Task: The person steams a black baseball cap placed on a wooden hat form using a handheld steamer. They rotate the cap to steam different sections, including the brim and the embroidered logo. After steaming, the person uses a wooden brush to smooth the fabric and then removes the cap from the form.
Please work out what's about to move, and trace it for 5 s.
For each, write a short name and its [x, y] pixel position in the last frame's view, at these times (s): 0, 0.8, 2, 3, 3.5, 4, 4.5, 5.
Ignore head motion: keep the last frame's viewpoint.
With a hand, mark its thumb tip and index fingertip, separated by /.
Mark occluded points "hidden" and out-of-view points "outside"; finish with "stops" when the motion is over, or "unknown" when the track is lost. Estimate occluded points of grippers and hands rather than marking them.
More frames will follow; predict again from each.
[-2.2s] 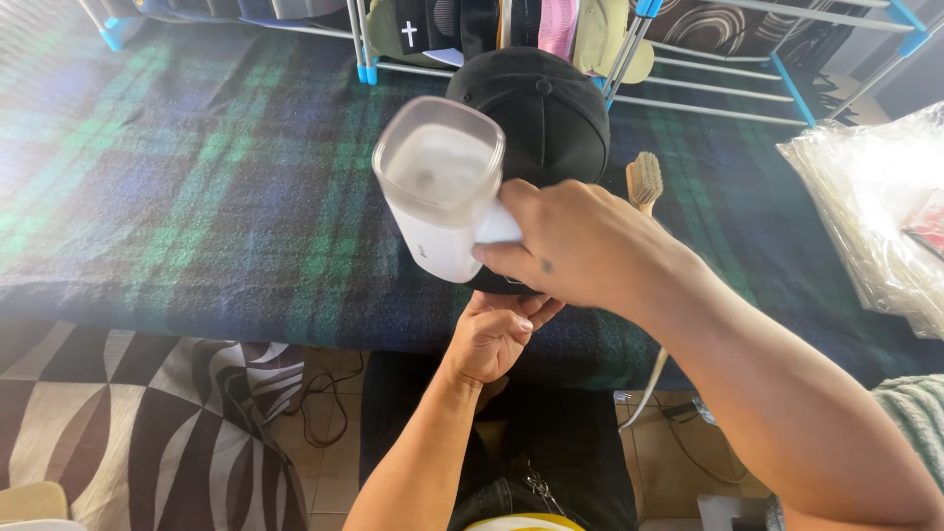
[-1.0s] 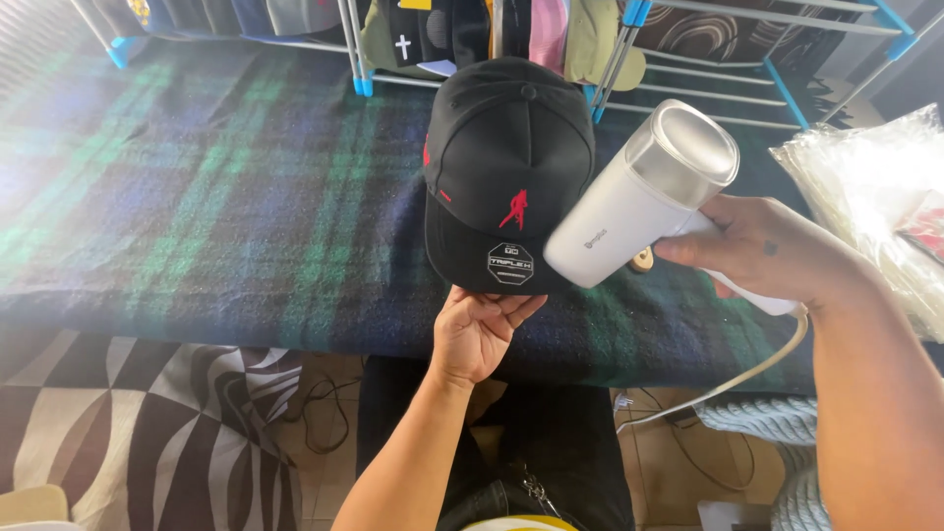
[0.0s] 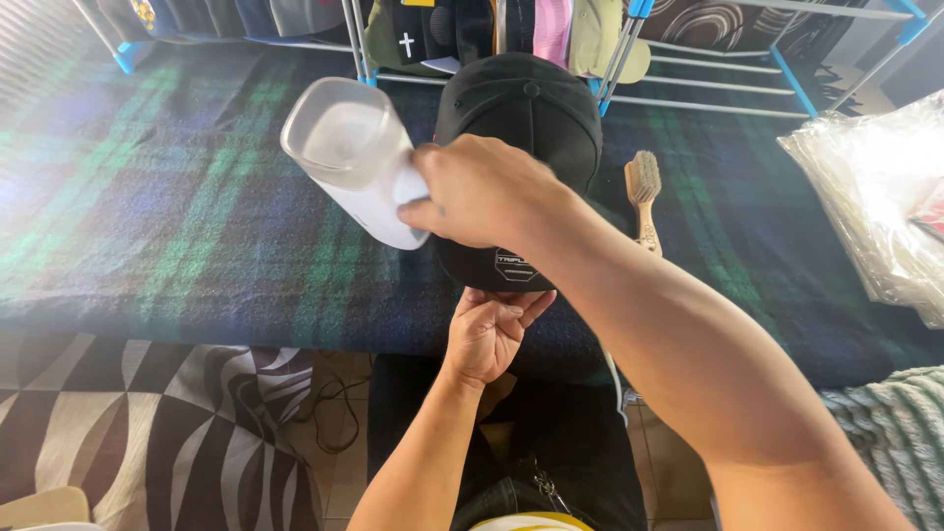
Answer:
black baseball cap with red logo: [524, 155] [516, 171] [497, 227] [518, 177] [513, 179] [518, 183] [521, 178] [518, 174]
white handheld steamer: [361, 170] [667, 190] [502, 109] [696, 206] [666, 231] [705, 83] [684, 59] [711, 141]
left hand: [517, 317]/[503, 260] [513, 309]/[503, 256] [483, 301]/[483, 255] [474, 274]/[484, 251] [476, 281]/[482, 257] [480, 281]/[482, 253] [485, 276]/[495, 249] [476, 274]/[489, 248]
right hand: [412, 217]/[430, 183] [688, 239]/[676, 203] [494, 210]/[524, 167] [667, 242]/[663, 279] [640, 252]/[625, 302] [664, 141]/[707, 142] [689, 78]/[684, 110] [701, 168]/[695, 187]

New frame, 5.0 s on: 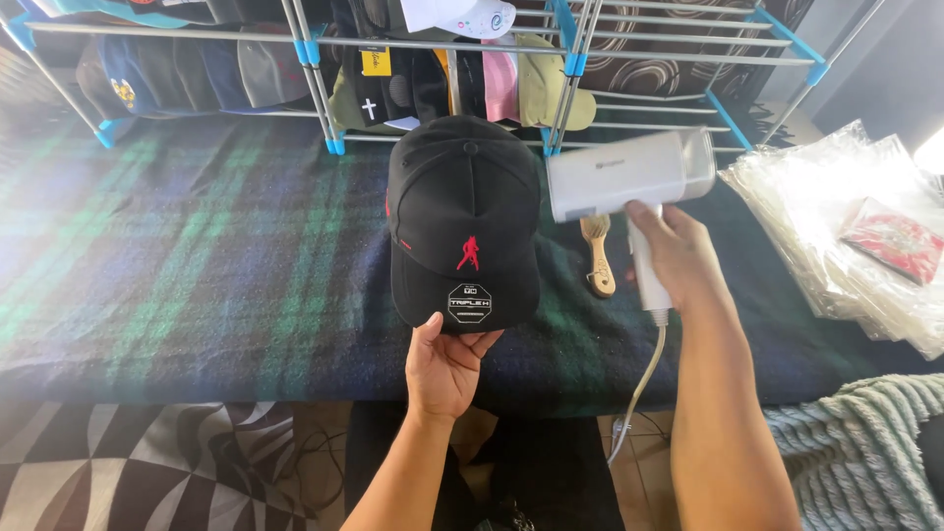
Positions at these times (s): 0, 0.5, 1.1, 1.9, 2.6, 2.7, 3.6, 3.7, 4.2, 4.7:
white handheld steamer: [634, 181] [597, 269] [549, 63] [550, 180] [271, 252] [278, 244] [265, 145] [262, 180] [217, 177] [261, 119]
left hand: [434, 316]/[445, 290] [430, 314]/[448, 289] [439, 314]/[452, 283] [432, 324]/[473, 319] [359, 276]/[384, 303] [378, 268]/[393, 293] [324, 175]/[325, 197] [313, 202]/[319, 226] [292, 212]/[295, 232] [308, 140]/[306, 169]
right hand: [628, 206]/[628, 222] [601, 247]/[596, 266] [579, 89]/[599, 90] [637, 222]/[640, 242] [526, 309]/[545, 299] [541, 277]/[568, 257] [532, 286]/[548, 260] stops

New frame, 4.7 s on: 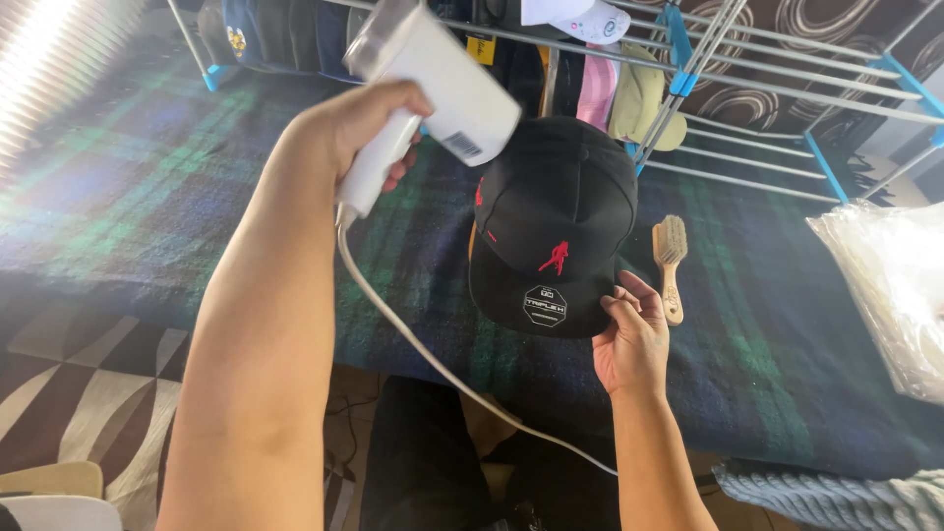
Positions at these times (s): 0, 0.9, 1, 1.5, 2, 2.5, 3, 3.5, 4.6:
black baseball cap with red logo: [553, 229] [629, 220] [629, 220] [629, 220] [629, 220] [589, 230] [569, 231] [564, 223] [575, 219]
white handheld steamer: [428, 89] [469, 339] [639, 354] [874, 287] [808, 274] [774, 206] stops
wooden brush: [670, 267] [670, 267] [670, 267] [670, 267] [670, 267] [683, 258] [706, 154] [580, 299] [652, 114]
left hand: [429, 116]/[419, 144] [494, 397]/[515, 389] [601, 421]/[611, 397] [708, 425]/[697, 395] [484, 334]/[494, 335] [460, 294]/[469, 279] [468, 301]/[490, 282] [425, 296]/[489, 284] [485, 300]/[498, 292]
right hand: [607, 299]/[623, 276] [565, 505]/[575, 413] [582, 507]/[616, 405] [780, 334]/[789, 328] [770, 319]/[792, 309] [664, 287]/[687, 280] [688, 225]/[703, 184] [625, 347]/[610, 326] [667, 133]/[655, 134]

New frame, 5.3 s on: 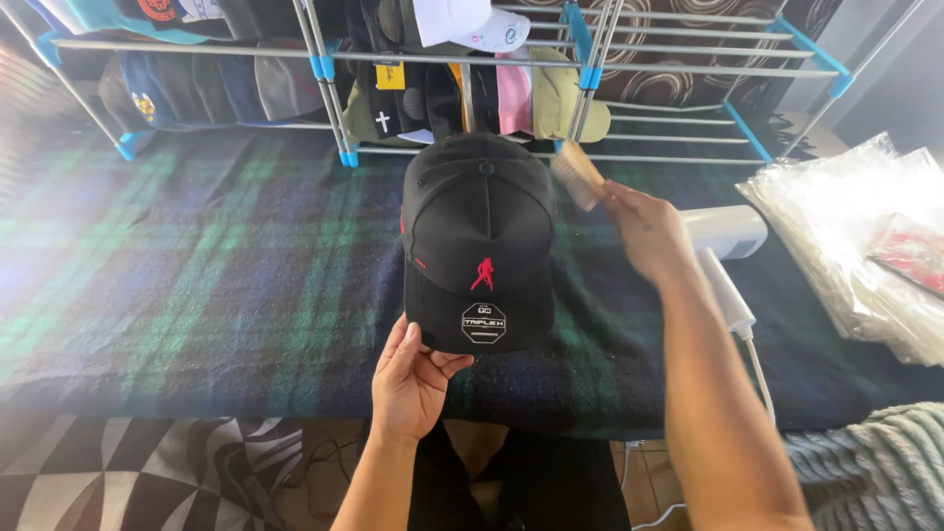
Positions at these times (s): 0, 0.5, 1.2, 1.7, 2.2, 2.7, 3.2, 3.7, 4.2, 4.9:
black baseball cap with red logo: [478, 243] [476, 241] [472, 246] [469, 240] [469, 240] [469, 240] [469, 240] [469, 240] [469, 240] [483, 186]
wooden brush: [587, 180] [547, 153] [506, 128] [230, 90] [345, 222] [357, 109] [293, 193] [301, 248] [280, 268] [280, 268]
left hand: [412, 332]/[416, 322] [413, 331]/[418, 327] [415, 331]/[430, 310] [397, 213]/[377, 168] [344, 230]/[365, 228] [378, 143]/[392, 139] [309, 197]/[302, 213] [311, 248]/[308, 264] [332, 242]/[330, 246] [403, 221]/[406, 216]
right hand: [608, 201]/[599, 190] [595, 182]/[576, 169] [561, 127]/[552, 128] [414, 260]/[402, 219] [572, 283]/[568, 272] [594, 296]/[590, 290] [597, 300]/[595, 296] [570, 303]/[569, 297] [558, 275]/[558, 259] [571, 230]/[567, 206]

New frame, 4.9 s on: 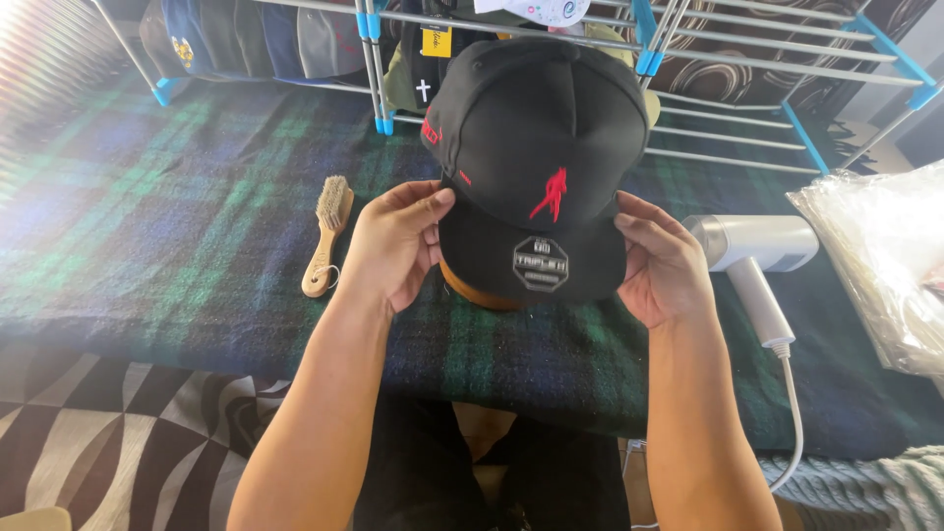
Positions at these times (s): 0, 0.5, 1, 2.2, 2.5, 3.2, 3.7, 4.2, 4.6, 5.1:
black baseball cap with red logo: [535, 170] [556, 304] [556, 309] [550, 368] [568, 341] [571, 270] [556, 240] [559, 237] [556, 246] [266, 152]
left hand: [447, 198]/[450, 193] [466, 311]/[462, 310] [463, 322]/[469, 303] [503, 420]/[476, 394] [511, 341]/[485, 343] [399, 320]/[427, 241] [451, 294]/[433, 231] [458, 311]/[446, 246] [450, 310]/[439, 266] [204, 252]/[183, 230]
right hand: [621, 226]/[619, 200] [633, 328]/[638, 319] [609, 401]/[649, 314] [614, 410]/[591, 367] [632, 360]/[606, 329] [629, 305]/[623, 282] [612, 321]/[567, 309] [621, 327]/[612, 362] [619, 328]/[607, 350] [604, 258]/[634, 209]

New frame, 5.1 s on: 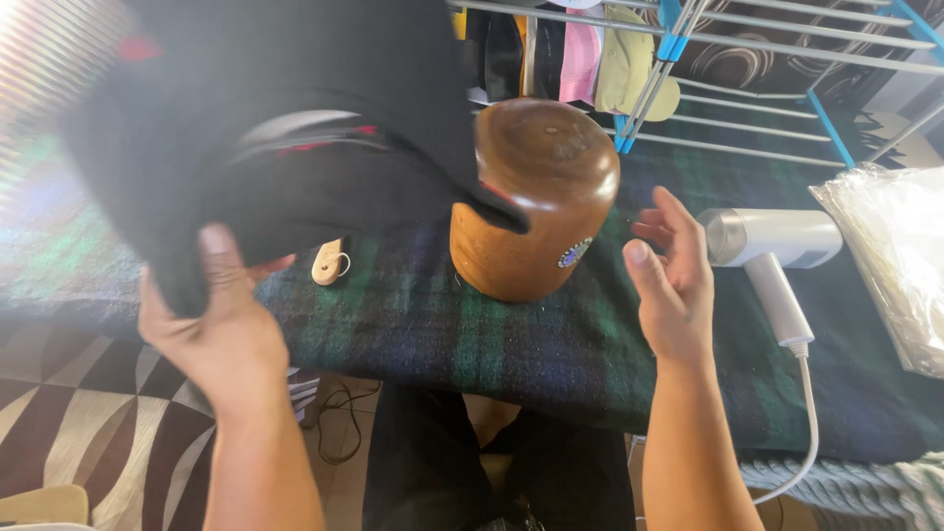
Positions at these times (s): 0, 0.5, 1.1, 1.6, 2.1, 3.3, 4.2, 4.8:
black baseball cap with red logo: [280, 133] [385, 246] [534, 248] [543, 220] [330, 204] [305, 33] [307, 25] [331, 28]
left hand: [218, 235]/[197, 211] [306, 254]/[297, 256] [449, 218]/[453, 208] [457, 198]/[461, 188] [273, 162]/[228, 141] [232, 15]/[242, 12] [243, 14]/[247, 19] [269, 5]/[273, 12]
right hand: [623, 248]/[655, 198] [574, 201]/[614, 150] [638, 148]/[573, 146] [655, 132]/[587, 136] [530, 206]/[448, 219] [357, 58]/[370, 59] [334, 46]/[339, 50] [355, 75]/[363, 79]

